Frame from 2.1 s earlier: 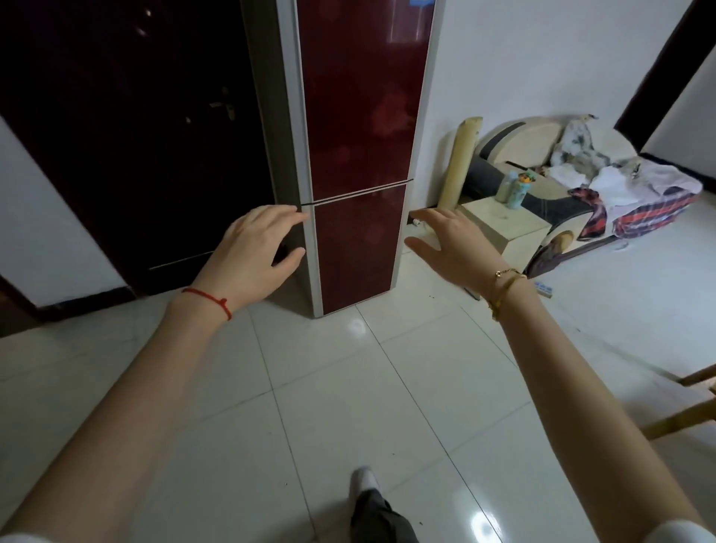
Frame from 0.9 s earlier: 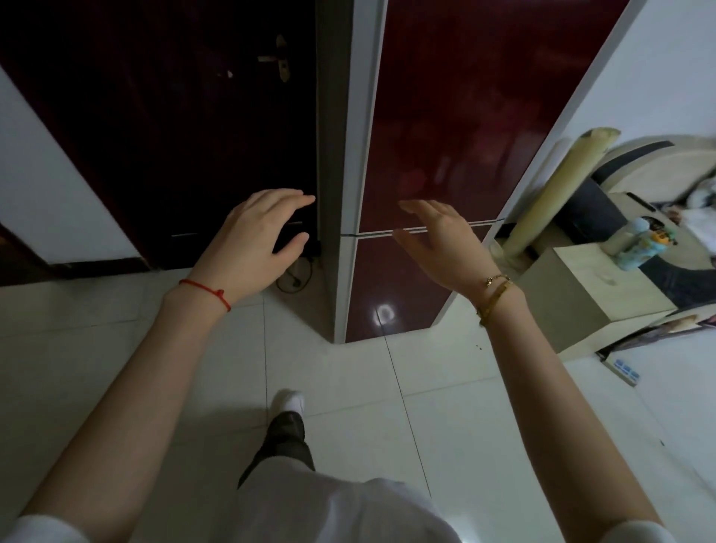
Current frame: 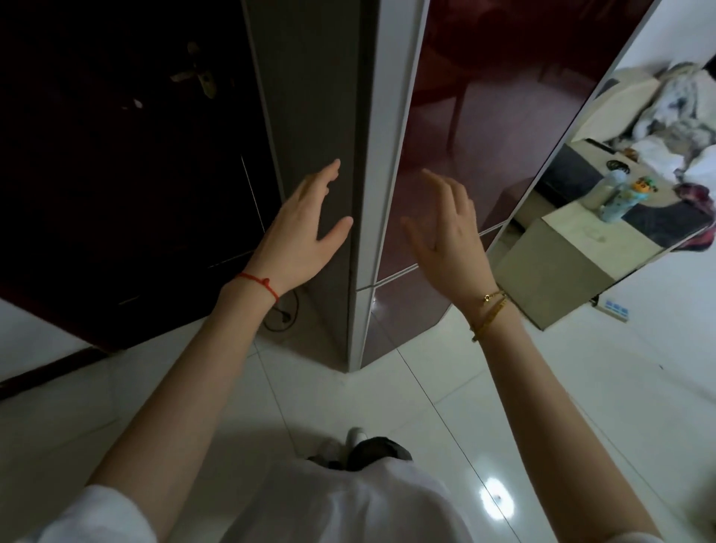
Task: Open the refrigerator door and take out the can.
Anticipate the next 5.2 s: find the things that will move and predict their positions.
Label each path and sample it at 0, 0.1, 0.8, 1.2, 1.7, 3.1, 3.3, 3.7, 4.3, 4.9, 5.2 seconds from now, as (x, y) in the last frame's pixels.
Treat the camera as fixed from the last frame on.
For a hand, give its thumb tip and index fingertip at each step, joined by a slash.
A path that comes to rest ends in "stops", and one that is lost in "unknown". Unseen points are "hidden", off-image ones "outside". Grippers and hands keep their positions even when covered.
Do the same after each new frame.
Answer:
dark red upper refrigerator door: (487, 112) (487, 112) (496, 92) (503, 96) (533, 123) outside outside outside outside (697, 56) (682, 44)
left hand: (351, 216)/(336, 154) (365, 203)/(343, 139) (368, 176)/(357, 130) (358, 190)/(370, 139) (432, 223)/(463, 202) (689, 246)/outside outside outside outside outside outside
right hand: (405, 219)/(425, 172) (403, 210)/(430, 156) (390, 176)/(418, 124) (388, 170)/(424, 125) (474, 201)/(528, 177) outside outside outside outside outside outside

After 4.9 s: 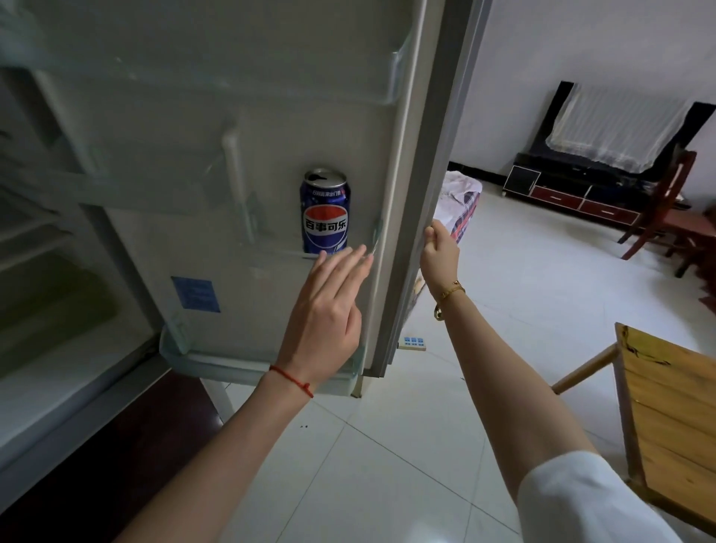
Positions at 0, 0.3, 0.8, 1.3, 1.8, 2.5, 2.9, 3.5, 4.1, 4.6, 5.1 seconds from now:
dark red upper refrigerator door: (257, 162) (252, 152) (262, 143) (273, 141) (269, 137) (272, 139) (290, 151) (317, 173) (327, 263) (134, 394) outside
blue Pepsi can: (326, 213) (326, 213) (326, 213) (326, 213) (282, 196) (278, 183) (271, 210) (244, 259) (200, 374) (68, 506) outside
left hand: (349, 298)/(366, 252) (361, 275)/(377, 232) (375, 246)/(384, 207) (376, 194)/(373, 164) (361, 176)/(319, 160) (377, 162)/(338, 139) (395, 189)/(350, 163) (404, 259)/(344, 231) (375, 485)/(275, 458) outside unknown
right hand: (433, 233)/(424, 244) (426, 214)/(420, 227) (414, 191)/(409, 203) (407, 183)/(403, 194) (407, 183)/(403, 191) (411, 187)/(408, 196) (418, 200)/(416, 210) (433, 242)/(419, 245) (402, 350)/(390, 332) (238, 528)/(244, 401) outside

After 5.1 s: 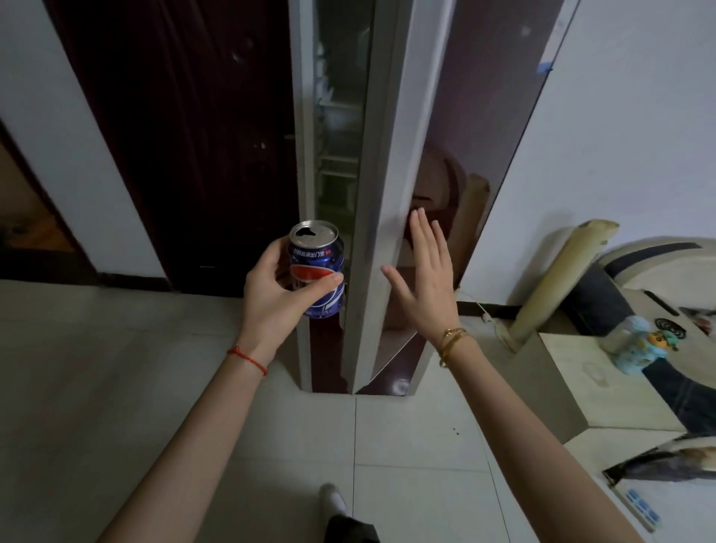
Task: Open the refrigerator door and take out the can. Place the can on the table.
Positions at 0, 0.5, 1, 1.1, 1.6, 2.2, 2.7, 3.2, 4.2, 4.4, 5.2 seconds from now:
dark red upper refrigerator door: (442, 168) (416, 126) (395, 111) (393, 107) (376, 101) (376, 101) (376, 101) (376, 101) (376, 101) (376, 101) hidden
blue Pepsi can: (317, 270) (294, 215) (287, 180) (288, 178) (290, 170) (308, 162) (332, 183) (365, 214) (495, 442) outside hidden
left hand: (339, 280)/(308, 236) (311, 229)/(291, 191) (304, 185)/(280, 166) (309, 186)/(280, 165) (303, 178)/(285, 158) (318, 168)/(308, 152) (339, 193)/(336, 170) (363, 224)/(372, 206) (478, 462)/(519, 427) outside unknown
right hand: (385, 261)/(418, 215) (353, 213)/(356, 179) (335, 181)/(333, 154) (335, 176)/(334, 151) (334, 160)/(334, 141) (346, 190)/(334, 201) (361, 214)/(335, 217) (390, 251)/(364, 250) (509, 528)/(470, 479) outside unknown

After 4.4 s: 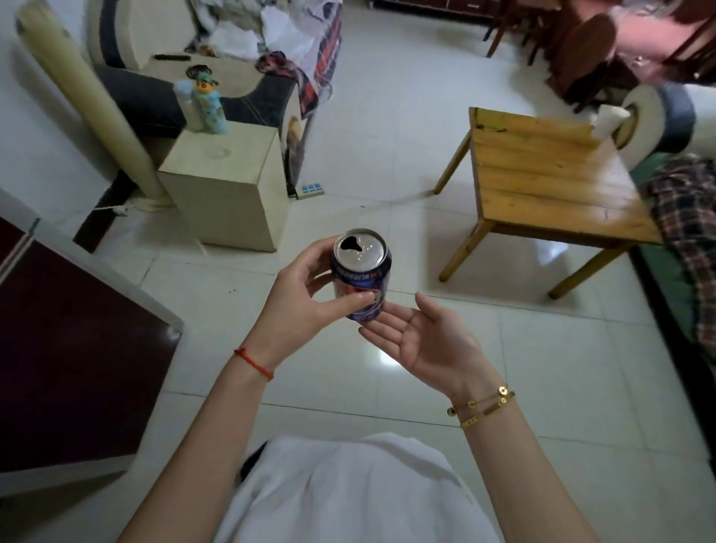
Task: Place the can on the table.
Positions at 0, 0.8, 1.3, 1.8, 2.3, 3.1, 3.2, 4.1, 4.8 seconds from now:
blue Pepsi can: (361, 274) (622, 276) (694, 190) (714, 161) outside (674, 120) (662, 124) (599, 173) (596, 178)
left hand: (371, 302)/(354, 245) (631, 297)/(639, 248) (705, 199)/(708, 166) outside outside (689, 124)/(673, 107) (677, 127)/(659, 112) (610, 177)/(598, 164) (600, 185)/(581, 171)
right hand: (410, 297)/(367, 309) (636, 316)/(585, 309) (706, 232)/(657, 227) outside/(673, 202) outside/(707, 161) (687, 139)/(663, 146) (676, 141)/(653, 147) (614, 187)/(596, 191) (616, 185)/(606, 187)

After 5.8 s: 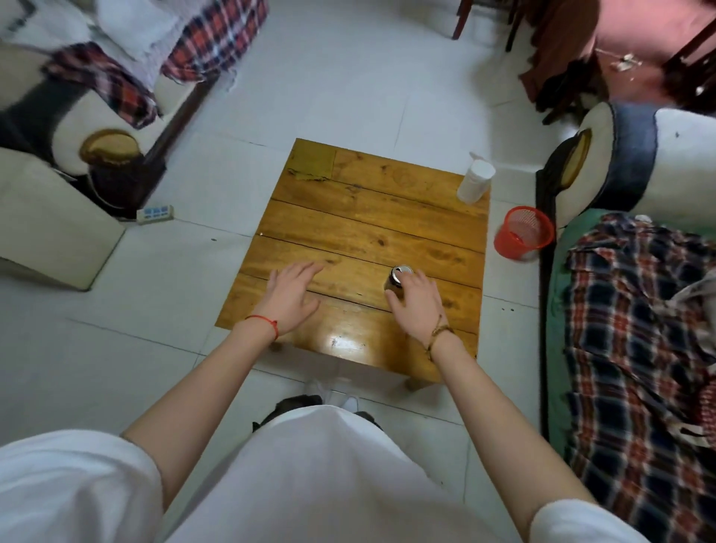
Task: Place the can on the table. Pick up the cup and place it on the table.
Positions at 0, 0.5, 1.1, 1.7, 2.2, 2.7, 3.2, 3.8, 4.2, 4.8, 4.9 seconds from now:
left hand: (319, 296)/(321, 260) (200, 331)/(190, 297) outside outside outside outside outside outside outside outside outside
right hand: (388, 289)/(396, 272) (293, 285)/(300, 265) (56, 317)/(70, 291) outside outside outside outside outside outside outside outside

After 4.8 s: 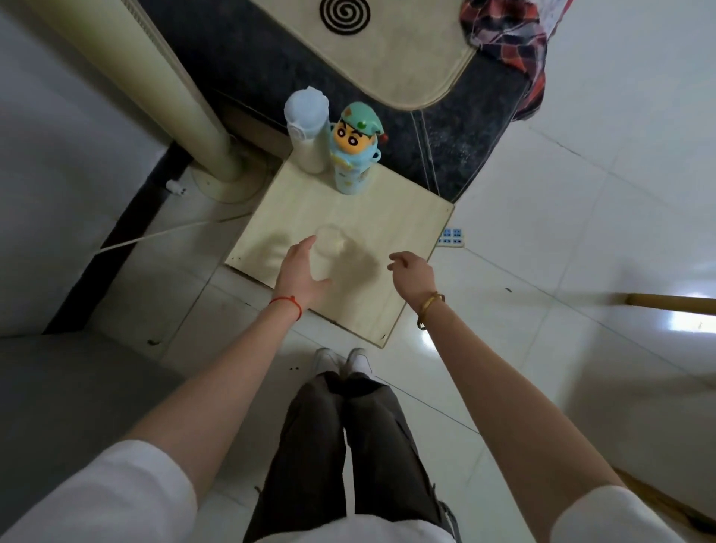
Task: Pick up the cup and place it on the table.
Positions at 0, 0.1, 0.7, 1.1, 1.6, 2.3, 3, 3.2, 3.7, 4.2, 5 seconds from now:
clear plastic cup: (330, 241) (330, 241) (349, 244) (355, 242) (401, 297) (580, 512) outside outside outside outside outside
left hand: (332, 280)/(313, 237) (341, 277)/(320, 236) (362, 259)/(344, 235) (372, 264)/(348, 227) (424, 350)/(400, 283) outside/(635, 526) outside outside outside unknown
right hand: (401, 263)/(390, 258) (395, 262)/(384, 257) (380, 253)/(368, 249) (393, 257)/(375, 253) (460, 336)/(427, 324) outside outside outside outside outside outside

